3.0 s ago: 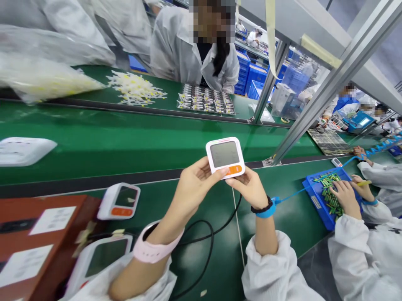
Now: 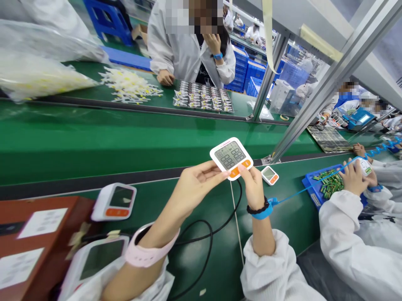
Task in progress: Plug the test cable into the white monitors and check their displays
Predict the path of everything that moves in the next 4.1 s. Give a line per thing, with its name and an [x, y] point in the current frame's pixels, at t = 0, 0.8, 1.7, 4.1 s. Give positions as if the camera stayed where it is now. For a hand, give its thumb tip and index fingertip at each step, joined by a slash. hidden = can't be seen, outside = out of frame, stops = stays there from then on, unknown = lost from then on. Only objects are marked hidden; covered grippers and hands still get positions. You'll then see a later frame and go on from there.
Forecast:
white monitor with orange buttons: [231, 158] [231, 159] [221, 173] [60, 161]
white monitor with orange buttons: [269, 175] [269, 175] [269, 175] [210, 169]
left hand: [235, 173]/[231, 161] [233, 174]/[229, 161] [241, 177]/[230, 163] [215, 173]/[222, 152]
right hand: [239, 165]/[230, 162] [237, 165]/[229, 159] [234, 181]/[230, 166] unknown

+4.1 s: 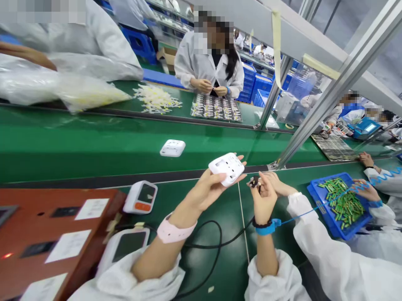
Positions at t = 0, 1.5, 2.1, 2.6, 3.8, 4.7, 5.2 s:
white monitor with orange buttons: [227, 168] [230, 173] [234, 171] [237, 172] [244, 175] [257, 172] [265, 179]
black test cable with plug: hidden [224, 239] [229, 237] [231, 236] [233, 236] [234, 246] [234, 248]
left hand: [231, 171]/[235, 155] [215, 163]/[233, 150] [219, 165]/[236, 150] [222, 165]/[235, 150] [225, 169]/[238, 151] [259, 186]/[251, 172] [263, 194]/[259, 182]

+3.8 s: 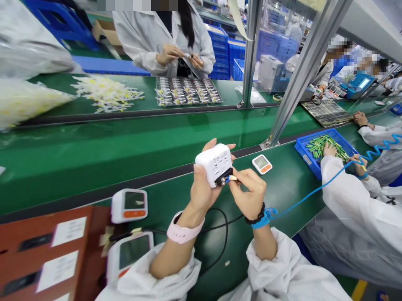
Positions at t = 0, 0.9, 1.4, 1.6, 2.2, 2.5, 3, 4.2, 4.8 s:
white monitor with orange buttons: [214, 164] [266, 153] [281, 160] [279, 160] [275, 161] [274, 161] [273, 161] [241, 156] [213, 148]
black test cable with plug: [227, 224] [232, 230] [234, 231] [235, 230] [234, 231] [234, 230] [234, 230] [227, 228] [232, 229]
left hand: [194, 160]/[213, 135] [247, 169]/[238, 156] [253, 176]/[249, 163] [255, 178]/[249, 166] [255, 178]/[248, 167] [255, 179]/[249, 167] [255, 179]/[249, 167] [247, 170]/[237, 160] [207, 147]/[202, 147]
right hand: [232, 176]/[225, 169] [249, 172]/[242, 166] [256, 169]/[248, 171] [256, 169]/[249, 173] [256, 169]/[249, 172] [255, 169]/[248, 171] [254, 169]/[247, 169] [245, 174]/[240, 163] [243, 177]/[242, 166]

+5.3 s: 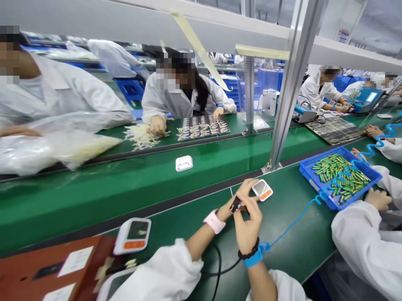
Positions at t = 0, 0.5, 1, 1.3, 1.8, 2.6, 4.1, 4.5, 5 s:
white monitor with orange buttons: [263, 190] [241, 179] [184, 187] [179, 192] [174, 191] [184, 197] [219, 186] [229, 189] [232, 191]
black test cable with plug: [215, 276] [212, 280] [209, 285] [201, 285] [193, 275] [194, 276] [214, 273] stops
left hand: [259, 196]/[258, 182] [250, 179]/[239, 167] [188, 179]/[201, 164] [176, 178]/[196, 167] [190, 183]/[197, 165] [175, 179]/[207, 167] [229, 197]/[230, 184] [237, 200]/[237, 186] [238, 208]/[239, 192]

